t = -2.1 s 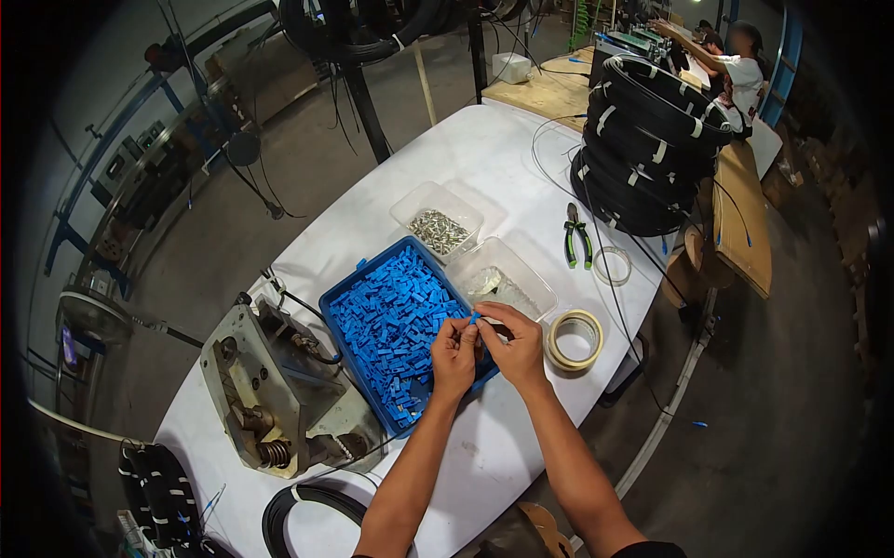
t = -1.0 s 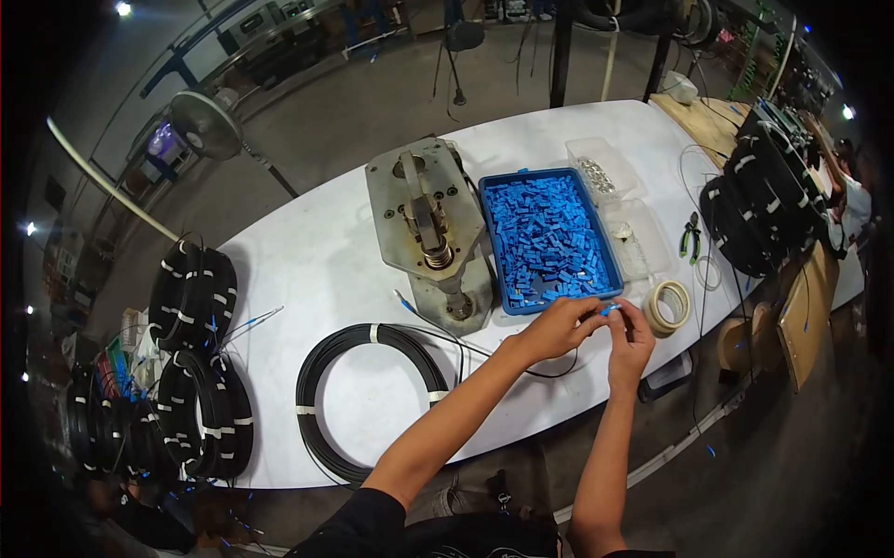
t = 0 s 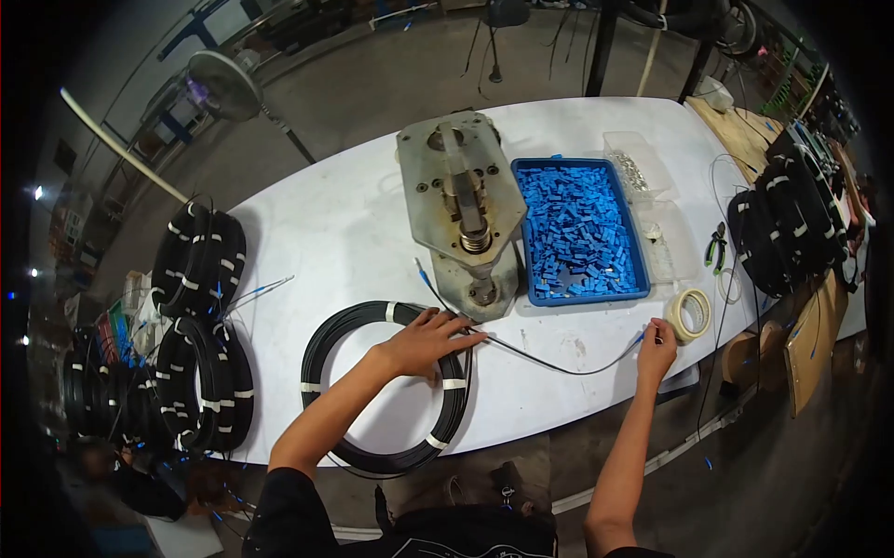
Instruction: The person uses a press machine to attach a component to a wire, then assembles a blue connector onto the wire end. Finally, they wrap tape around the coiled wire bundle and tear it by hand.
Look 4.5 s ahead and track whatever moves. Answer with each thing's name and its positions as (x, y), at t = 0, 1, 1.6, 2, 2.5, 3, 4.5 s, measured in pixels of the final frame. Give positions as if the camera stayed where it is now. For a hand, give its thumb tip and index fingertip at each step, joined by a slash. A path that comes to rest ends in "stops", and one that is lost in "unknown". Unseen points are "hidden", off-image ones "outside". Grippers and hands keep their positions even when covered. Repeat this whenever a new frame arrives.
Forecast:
small blue connector: (641, 336) (592, 361) (555, 348) (578, 353) (605, 407) (588, 464) hidden
left hand: (428, 391)/(482, 336) (426, 343)/(431, 299) (434, 378)/(466, 328) (468, 359)/(464, 330) (472, 339)/(460, 334) (462, 353)/(464, 339) (425, 354)/(420, 312)
right hand: (652, 325)/(652, 321) (583, 350)/(591, 348) (538, 329)/(539, 339) (578, 323)/(570, 322) (532, 343)/(515, 346) (466, 339)/(473, 339) (447, 323)/(445, 307)

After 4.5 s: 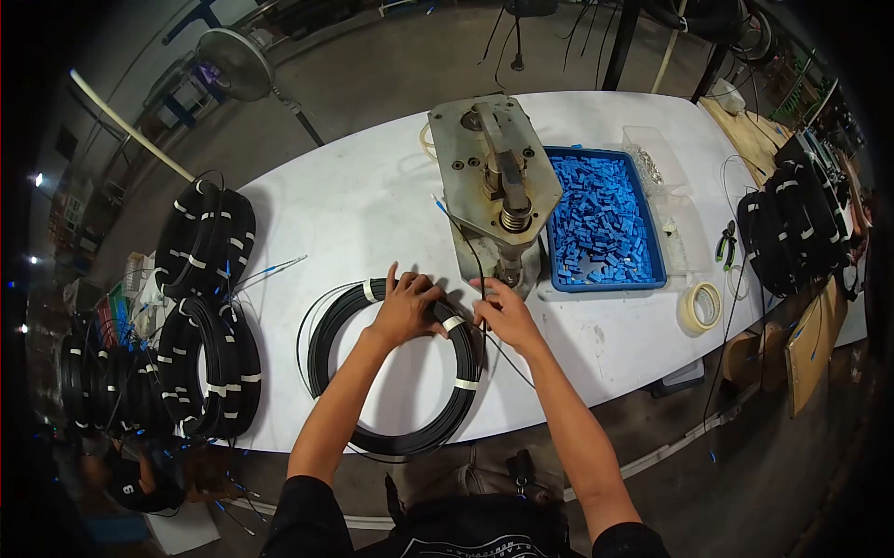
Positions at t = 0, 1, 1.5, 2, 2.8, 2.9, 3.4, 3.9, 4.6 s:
coiled black wire with white tape bands: (394, 365) (383, 383) (384, 384) (385, 381) (386, 388) stops
small blue connector: hidden (574, 362) (569, 371) (558, 385) hidden hidden hidden hidden (589, 360)
left hand: (445, 338)/(441, 294) (433, 355)/(434, 318) (431, 282)/(436, 239) (452, 304)/(463, 293) (504, 303)/(513, 289) (490, 299)/(489, 291) (513, 306)/(513, 298) (509, 312)/(509, 305) (499, 289)/(496, 282)
right hand: (472, 305)/(468, 290) (474, 325)/(473, 327) (468, 316)/(465, 309) (484, 308)/(495, 278) (540, 292)/(538, 287) (544, 295)/(543, 294) (522, 306)/(524, 296) (521, 316)/(525, 307) (526, 281)/(531, 274)

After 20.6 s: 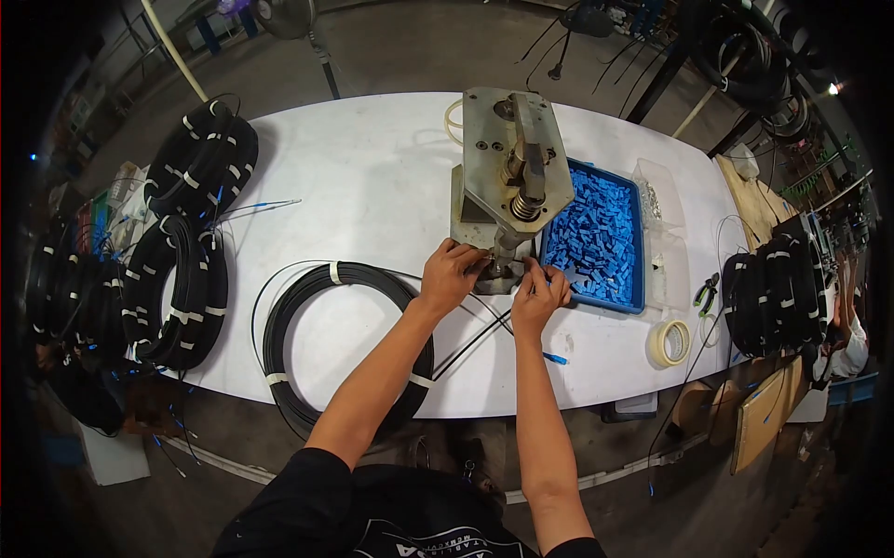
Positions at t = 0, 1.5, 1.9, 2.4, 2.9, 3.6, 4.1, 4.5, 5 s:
coiled black wire with white tape bands: (348, 354) (349, 355) (349, 354) (349, 355) (349, 355) (349, 355) (354, 356) (363, 353) (378, 355)
left hand: (483, 265)/(485, 254) (476, 270)/(485, 255) (477, 269)/(485, 256) (477, 270)/(485, 255) (478, 269)/(485, 256) (478, 269)/(486, 255) (490, 270)/(489, 262) (497, 286)/(492, 282) (557, 295)/(563, 278)
right hand: (528, 274)/(526, 260) (528, 273)/(526, 260) (528, 273)/(527, 260) (528, 273)/(527, 261) (528, 274)/(526, 260) (528, 274)/(527, 260) (531, 274)/(535, 265) (528, 280)/(532, 272) (567, 285)/(563, 280)

